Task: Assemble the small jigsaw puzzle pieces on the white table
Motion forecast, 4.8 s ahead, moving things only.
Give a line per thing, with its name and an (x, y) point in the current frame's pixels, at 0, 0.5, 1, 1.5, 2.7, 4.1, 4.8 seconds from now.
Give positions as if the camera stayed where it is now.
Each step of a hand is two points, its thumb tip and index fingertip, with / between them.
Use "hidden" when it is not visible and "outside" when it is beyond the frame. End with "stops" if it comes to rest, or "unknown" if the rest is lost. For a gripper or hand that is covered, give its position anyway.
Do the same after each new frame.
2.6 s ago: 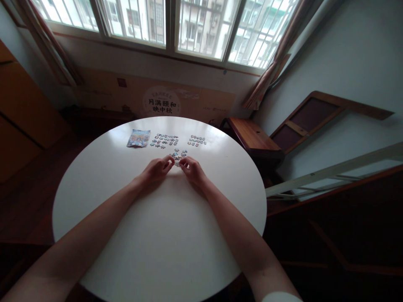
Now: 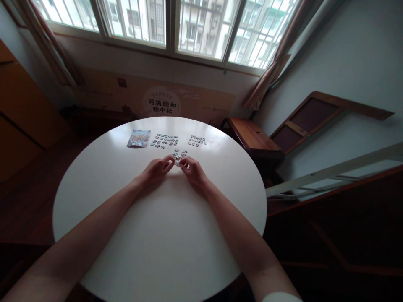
right hand: (180, 165)/(179, 166) (180, 165)/(179, 166) (180, 165)/(180, 167) (180, 165)/(179, 166) (180, 166)/(179, 167) (182, 163)/(180, 161) (194, 161)/(188, 153)

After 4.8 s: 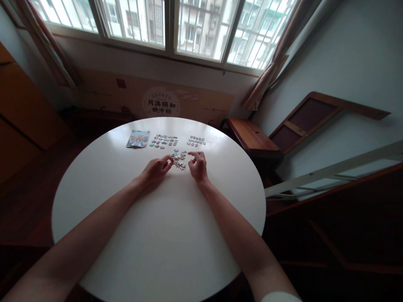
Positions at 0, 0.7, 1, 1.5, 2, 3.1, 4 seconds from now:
right hand: (194, 161)/(187, 154) (193, 161)/(187, 155) (195, 161)/(188, 154) (192, 161)/(185, 157) (185, 162)/(180, 160) (179, 164)/(178, 165) (179, 165)/(178, 165)

